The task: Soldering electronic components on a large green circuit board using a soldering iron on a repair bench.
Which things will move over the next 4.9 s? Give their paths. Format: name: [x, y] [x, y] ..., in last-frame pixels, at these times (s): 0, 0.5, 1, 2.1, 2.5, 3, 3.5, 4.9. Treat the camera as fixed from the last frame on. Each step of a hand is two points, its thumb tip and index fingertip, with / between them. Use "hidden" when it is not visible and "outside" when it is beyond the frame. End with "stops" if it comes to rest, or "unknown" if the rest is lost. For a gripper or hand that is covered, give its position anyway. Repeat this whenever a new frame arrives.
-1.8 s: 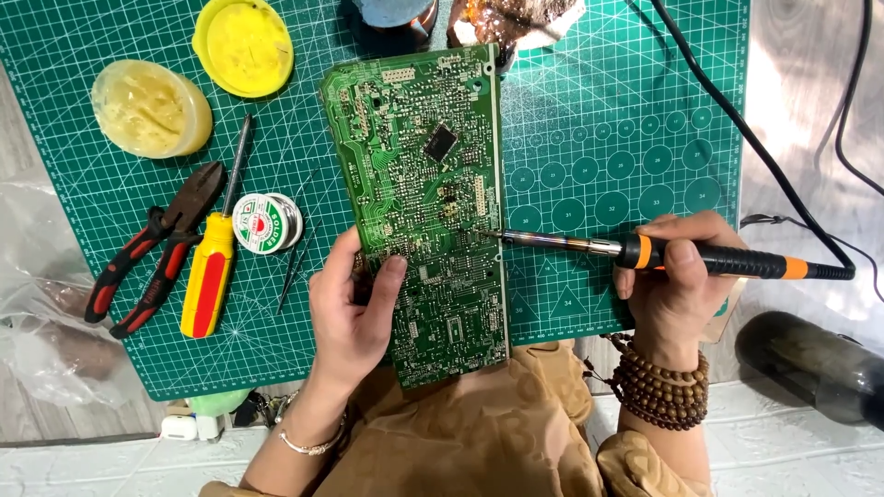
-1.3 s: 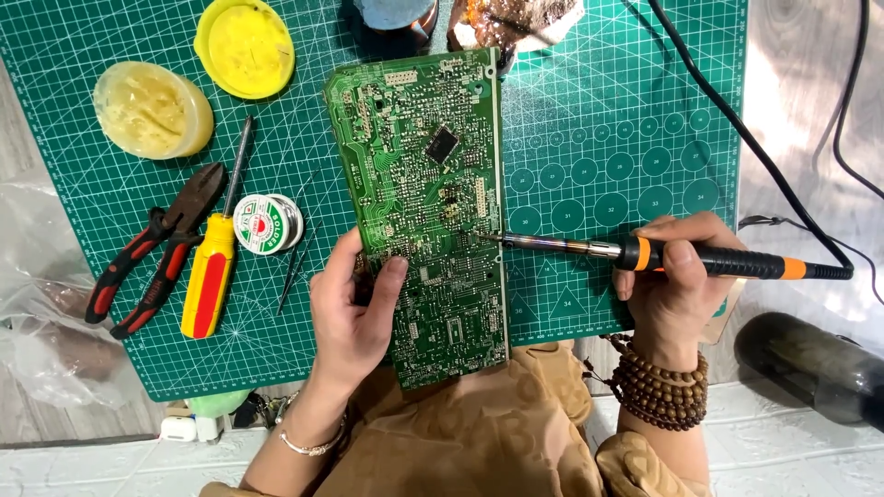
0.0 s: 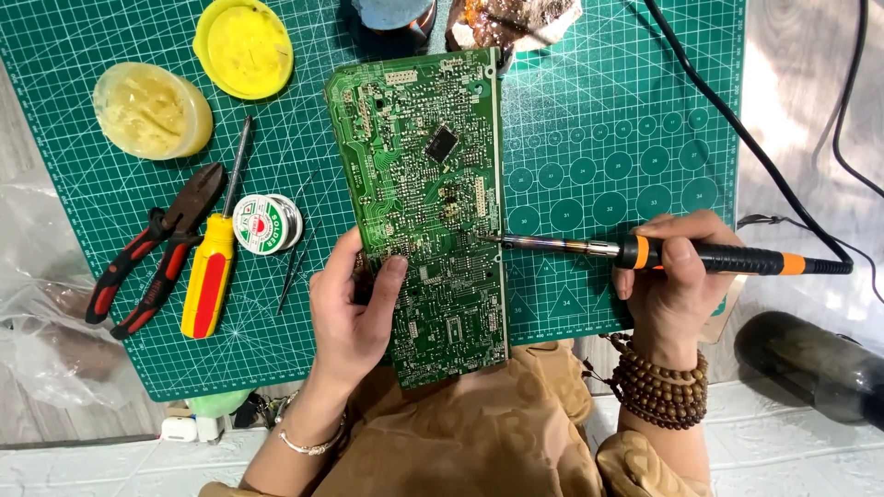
right hand: [675, 243]/[657, 242] [676, 241]/[657, 241] [681, 242]/[660, 240] [677, 236]/[643, 231] stops

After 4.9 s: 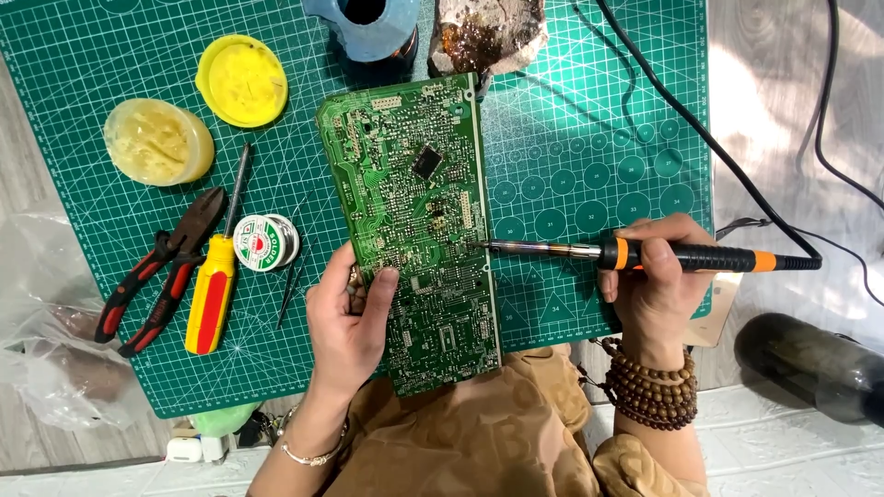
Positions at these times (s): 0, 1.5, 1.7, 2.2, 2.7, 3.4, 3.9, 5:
large green circuit board: [417, 235] [419, 268] stops
black and orange soldering iron: [637, 254] [635, 263] [629, 269] [618, 268] stops
left hand: [389, 265]/[382, 223] [396, 272]/[386, 241] [386, 283]/[371, 251] [394, 287]/[368, 252] [395, 285]/[366, 250] [394, 283]/[373, 250] stops
right hand: [656, 242]/[625, 236] [649, 255]/[630, 244] [641, 263]/[619, 249] [625, 263]/[607, 245] [619, 267]/[604, 246] [619, 263]/[602, 246] [621, 266]/[602, 247] [629, 261]/[608, 248]

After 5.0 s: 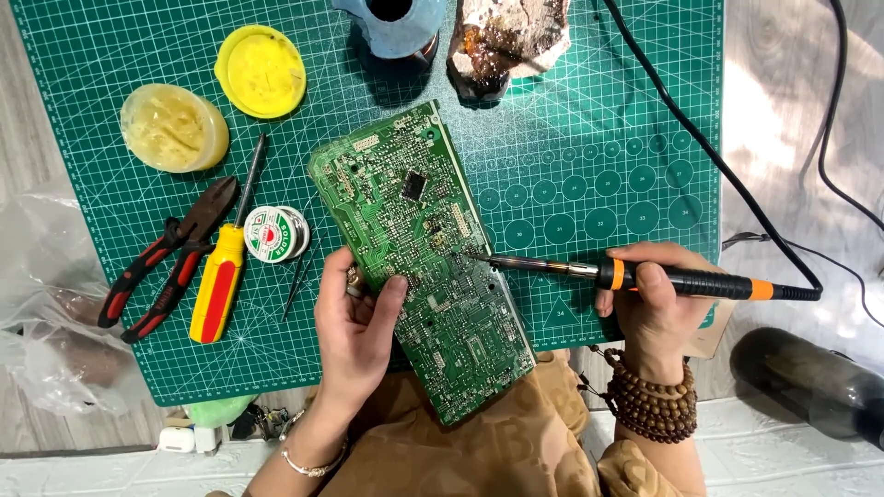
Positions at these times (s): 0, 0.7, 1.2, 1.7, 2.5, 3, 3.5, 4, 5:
right hand: [644, 269]/[623, 254] [639, 268]/[620, 253] [630, 280]/[614, 262] [628, 279]/[611, 259] [629, 278]/[613, 259] [631, 277]/[614, 257] stops

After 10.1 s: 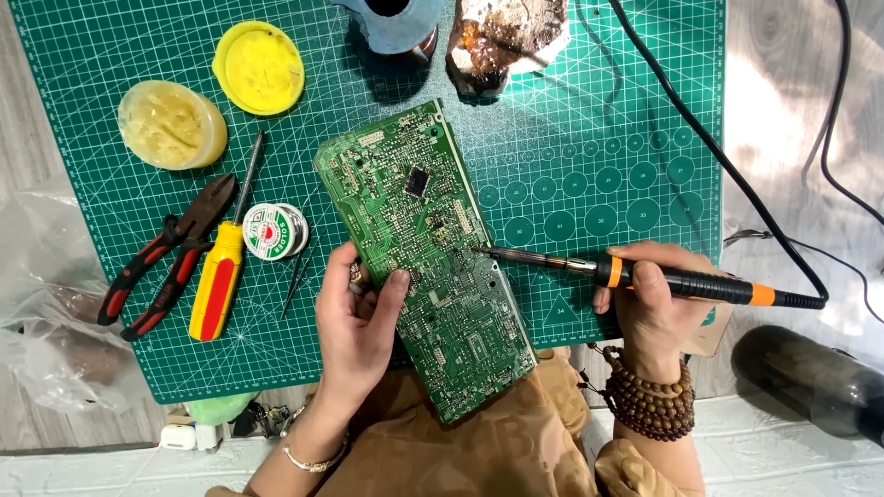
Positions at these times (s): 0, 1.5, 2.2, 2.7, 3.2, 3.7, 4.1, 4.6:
black and orange soldering iron: [631, 275] [633, 275] [632, 276] [632, 276] [633, 276] [633, 275] [641, 275] [655, 277]
right hand: [640, 267]/[622, 254] [642, 269]/[622, 255] [642, 269]/[623, 256] [641, 269]/[621, 254] [642, 268]/[623, 255] [642, 267]/[624, 254] [655, 263]/[626, 254] [683, 265]/[644, 259]

